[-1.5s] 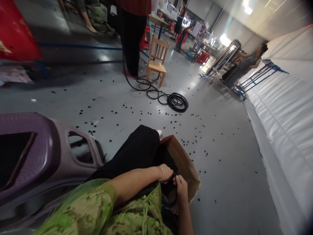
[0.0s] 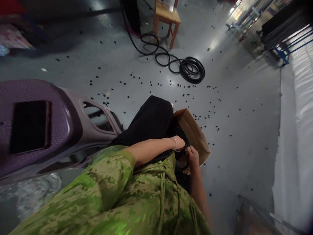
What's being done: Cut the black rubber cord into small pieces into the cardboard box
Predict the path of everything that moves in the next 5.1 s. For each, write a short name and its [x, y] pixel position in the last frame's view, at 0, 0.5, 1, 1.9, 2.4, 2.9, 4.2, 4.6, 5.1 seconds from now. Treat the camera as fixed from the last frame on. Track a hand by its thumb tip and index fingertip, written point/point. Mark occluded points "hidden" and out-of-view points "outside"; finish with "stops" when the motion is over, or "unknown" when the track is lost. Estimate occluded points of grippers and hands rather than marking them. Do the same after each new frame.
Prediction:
left hand: [179, 152]/[180, 147] [178, 151]/[180, 148] [180, 151]/[180, 147] [182, 147]/[181, 146] [182, 148]/[181, 147] [182, 148]/[183, 143] [186, 148]/[186, 146] stops
right hand: [188, 147]/[187, 152] [187, 147]/[185, 151] [187, 147]/[187, 152] [187, 147]/[185, 149] [186, 147]/[185, 149] [186, 150]/[185, 146] [192, 148]/[191, 147] [192, 148]/[191, 147] [191, 148]/[189, 152]

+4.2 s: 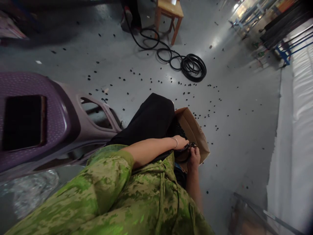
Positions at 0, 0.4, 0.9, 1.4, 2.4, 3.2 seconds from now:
left hand: [186, 147]/[185, 145] [186, 147]/[185, 145] [186, 146]/[185, 145] [181, 149]/[183, 145] stops

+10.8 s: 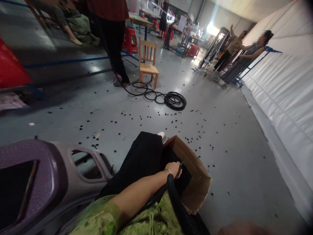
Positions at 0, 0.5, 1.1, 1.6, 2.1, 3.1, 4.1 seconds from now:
black-handled scissors: [180, 167] [180, 167] [180, 167] [182, 166] [185, 169] [188, 167] [185, 165]
black rubber cord: hidden [200, 192] [190, 184] [194, 186] [189, 182] [185, 186] [181, 184]
left hand: [182, 171]/[179, 168] [181, 172]/[179, 169] [181, 171]/[179, 168] [183, 170]/[180, 168] [183, 175]/[181, 170] [183, 174]/[183, 166] [183, 167]/[186, 162]

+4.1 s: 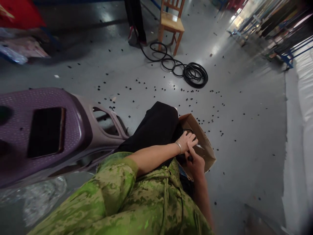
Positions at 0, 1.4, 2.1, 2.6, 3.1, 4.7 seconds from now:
black-handled scissors: [195, 144] [200, 142] [193, 136] [192, 136] [198, 145] [200, 149]
black rubber cord: [189, 159] [202, 164] [192, 151] [191, 151] [200, 160] [201, 165]
left hand: [193, 145]/[197, 141] [197, 147]/[199, 140] [194, 140]/[193, 134] [194, 140]/[192, 134] [196, 152]/[197, 145] [196, 156]/[201, 146]
right hand: [186, 153]/[186, 144] [212, 154]/[210, 149] [196, 143]/[197, 143] [193, 144]/[193, 145] [207, 150]/[203, 147] [208, 153]/[205, 149]

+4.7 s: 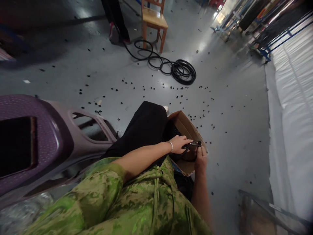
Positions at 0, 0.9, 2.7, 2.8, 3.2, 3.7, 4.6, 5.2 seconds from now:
right hand: [199, 147]/[197, 144] [197, 148]/[194, 145] [196, 149]/[192, 148] [196, 149]/[193, 149] [196, 149]/[192, 151] [195, 149]/[193, 152] [195, 149]/[192, 152] [194, 150]/[191, 150]

